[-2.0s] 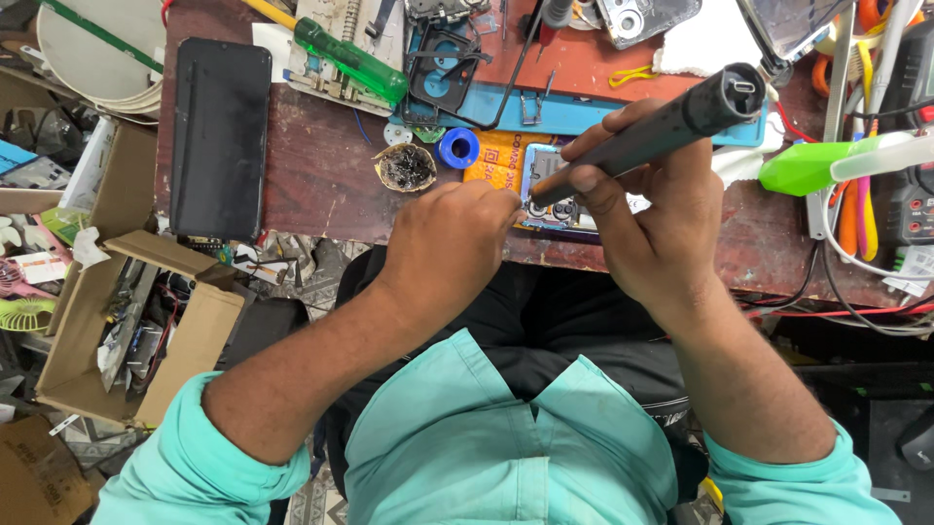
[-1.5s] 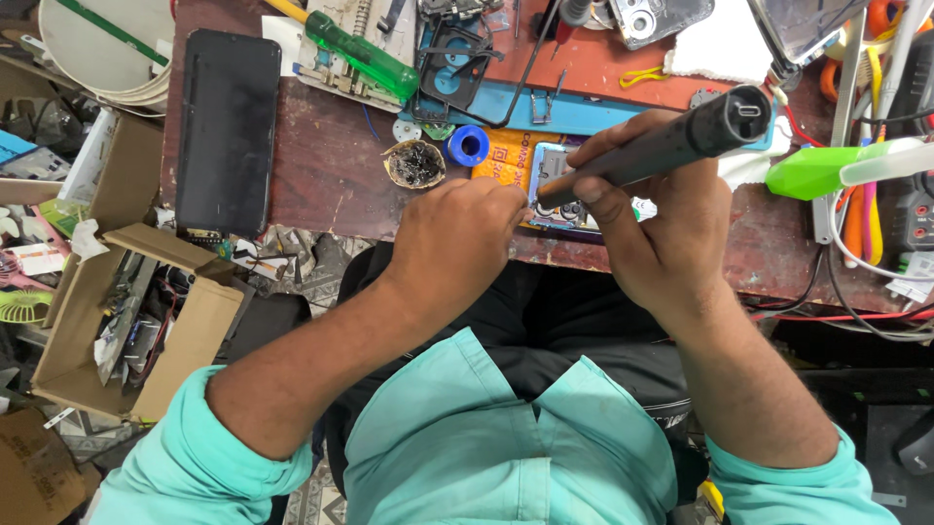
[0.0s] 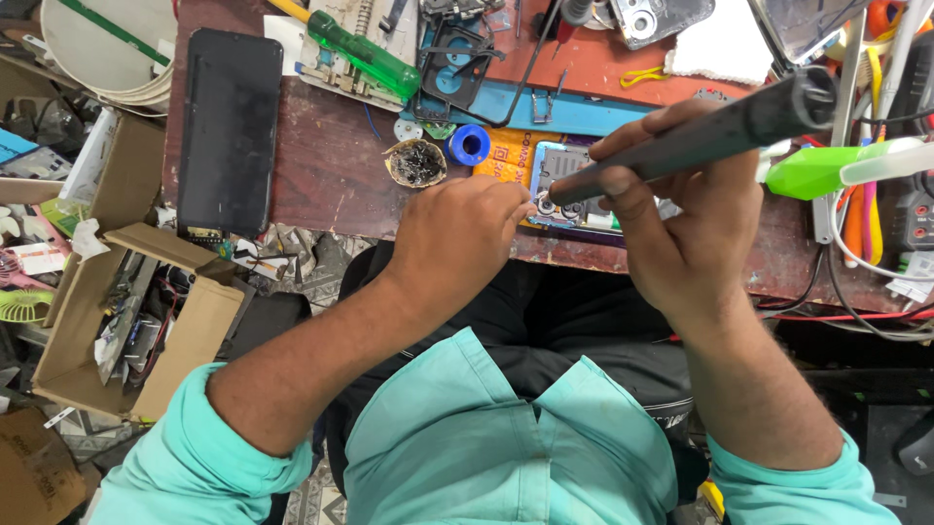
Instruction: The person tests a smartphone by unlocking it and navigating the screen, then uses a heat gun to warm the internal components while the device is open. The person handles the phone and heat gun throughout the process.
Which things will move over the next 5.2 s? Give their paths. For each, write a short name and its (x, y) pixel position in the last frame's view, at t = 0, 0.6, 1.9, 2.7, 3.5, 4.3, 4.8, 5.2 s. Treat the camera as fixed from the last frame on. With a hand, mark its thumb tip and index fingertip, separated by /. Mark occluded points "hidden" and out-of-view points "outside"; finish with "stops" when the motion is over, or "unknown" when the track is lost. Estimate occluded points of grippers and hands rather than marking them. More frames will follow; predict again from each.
dark grey electric screwdriver: (695, 143) (745, 158) (655, 202) (686, 190) (728, 183) (691, 191) (642, 190) (641, 194)
right hand: (619, 169)/(667, 130) (678, 179)/(716, 146) (604, 224)/(631, 187) (627, 199)/(659, 169) (663, 190)/(702, 158) (625, 199)/(657, 171) (585, 210)/(602, 177) (579, 207)/(607, 172)

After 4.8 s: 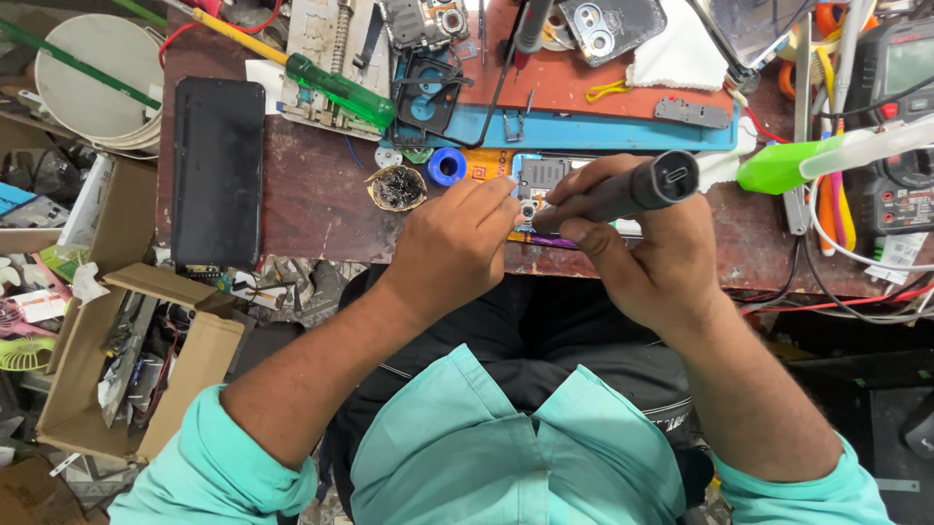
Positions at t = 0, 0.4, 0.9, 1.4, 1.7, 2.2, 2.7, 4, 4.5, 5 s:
dark grey electric screwdriver: (617, 197) (617, 201) (627, 197) (672, 188) (636, 195) (592, 203) (596, 202) (851, 149) (816, 165) (783, 177)
opened smartphone with blue frame: (590, 195) (590, 195) (590, 195) (590, 195) (590, 195) (590, 195) (590, 195) (588, 198) (542, 211) (538, 212)
left hand: (508, 224)/(514, 206) (509, 224)/(512, 207) (518, 226)/(506, 219) (512, 227)/(513, 218) (501, 218)/(501, 210) (495, 227)/(500, 209) (494, 226)/(501, 205) (523, 241)/(521, 230) (488, 247)/(492, 239) (530, 278)/(534, 266)
right hand: (565, 219)/(578, 187) (559, 217)/(582, 183) (565, 214)/(593, 180) (615, 200)/(651, 166) (579, 208)/(612, 174) (537, 227)/(557, 190) (536, 226)/(559, 187) (789, 161)/(828, 127) (761, 172)/(802, 144) (729, 187)/(769, 161)

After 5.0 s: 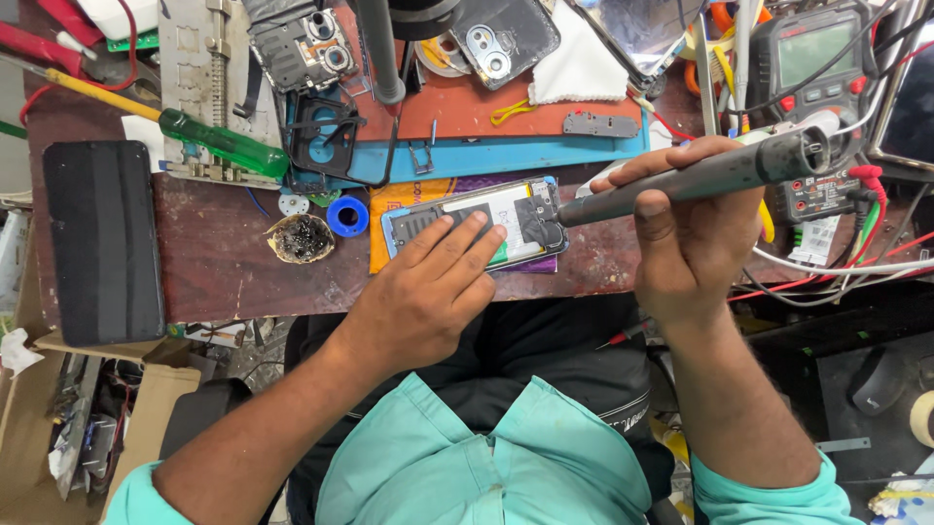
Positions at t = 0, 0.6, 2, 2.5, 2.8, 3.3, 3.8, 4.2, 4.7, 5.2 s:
dark grey electric screwdriver: (695, 179) (666, 181) (635, 180) (643, 184) (693, 177) (743, 179) (764, 164) (676, 155) (655, 167) (632, 195)
left hand: (474, 297)/(477, 284) (468, 296)/(474, 283) (511, 249)/(498, 227) (521, 240)/(507, 229) (523, 246)/(509, 231) (519, 235)/(509, 222) (455, 91)/(454, 94) (458, 114)/(461, 120) (525, 223)/(528, 198) (523, 233)/(525, 206)
right hand: (646, 194)/(681, 163) (604, 201)/(636, 169) (584, 206)/(596, 174) (591, 204)/(601, 184) (628, 201)/(643, 172) (696, 193)/(717, 156) (708, 176)/(736, 144) (623, 165)/(648, 138) (598, 185)/(622, 158) (577, 216)/(593, 190)

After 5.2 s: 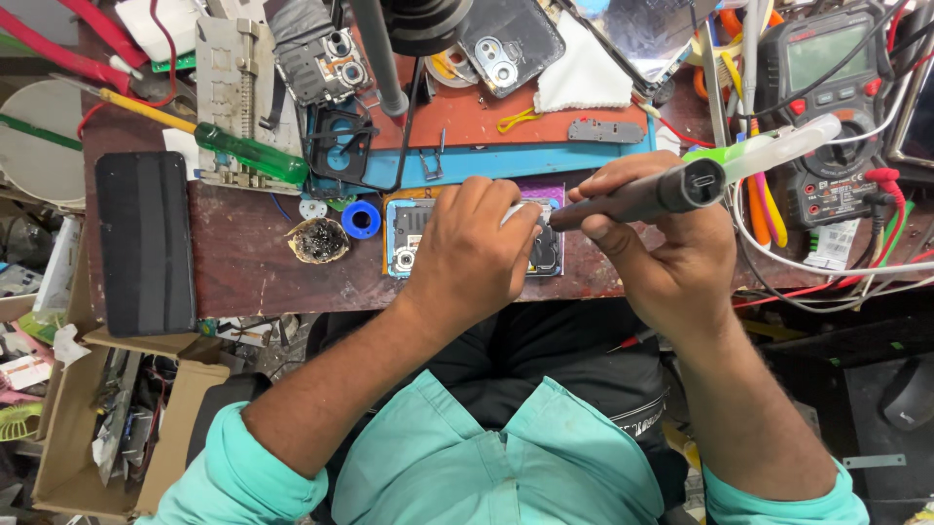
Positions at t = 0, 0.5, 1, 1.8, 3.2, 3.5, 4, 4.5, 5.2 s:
dark grey electric screwdriver: (639, 200) (645, 192) (675, 177) (670, 163) (637, 168) (643, 172) (639, 178) (665, 167) (650, 167)
left hand: (534, 237)/(535, 211) (532, 241)/(532, 214) (538, 240)/(530, 218) (532, 232)/(522, 226) (533, 226)/(522, 224) (530, 221)/(523, 221) stops
right hand: (584, 220)/(601, 195) (589, 209)/(612, 177) (622, 194)/(645, 163) (621, 178)/(646, 152) (584, 186)/(609, 160) (588, 187)/(613, 160) (585, 193)/(612, 166) (614, 179)/(646, 152) (595, 183)/(626, 157)

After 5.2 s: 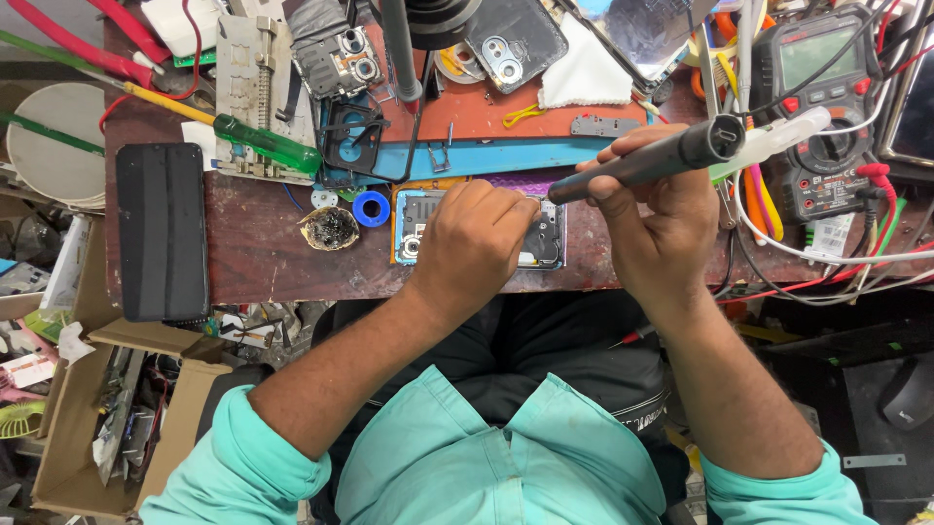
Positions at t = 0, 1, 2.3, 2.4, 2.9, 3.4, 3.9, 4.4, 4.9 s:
dark grey electric screwdriver: (649, 163) (682, 155) (685, 162) (675, 165) (690, 165) (662, 184) (663, 179) (664, 178) (674, 178)
right hand: (596, 179)/(626, 154) (630, 169)/(658, 141) (639, 176)/(665, 149) (635, 178)/(659, 151) (645, 175)/(666, 157) (603, 209)/(633, 179) (604, 204)/(633, 175) (606, 199)/(638, 170) (630, 191)/(660, 153)

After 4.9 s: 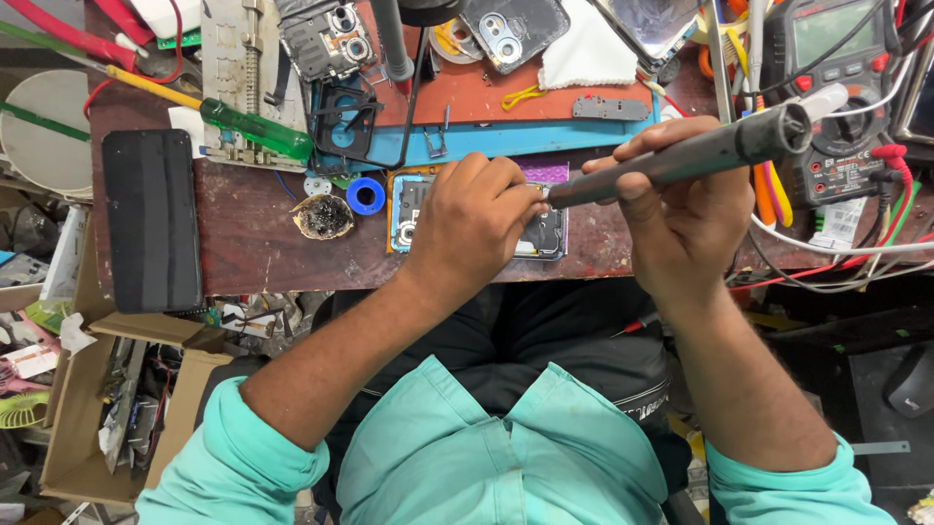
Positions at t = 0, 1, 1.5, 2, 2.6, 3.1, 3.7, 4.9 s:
dark grey electric screwdriver: (680, 162) (664, 169) (665, 163) (663, 162) (672, 161) (671, 161) (712, 155) (674, 168)
left hand: (545, 212)/(535, 202) (535, 197)/(521, 193) (535, 195)/(520, 194) (536, 195)/(521, 194) (540, 194)/(529, 194) (535, 202)/(523, 204) (538, 229)/(528, 217) (518, 206)/(513, 208)
right hand: (634, 175)/(665, 135) (601, 194)/(634, 161) (603, 192)/(632, 158) (599, 195)/(631, 161) (612, 188)/(632, 152) (612, 185)/(638, 155) (648, 170)/(681, 138) (618, 187)/(647, 161)

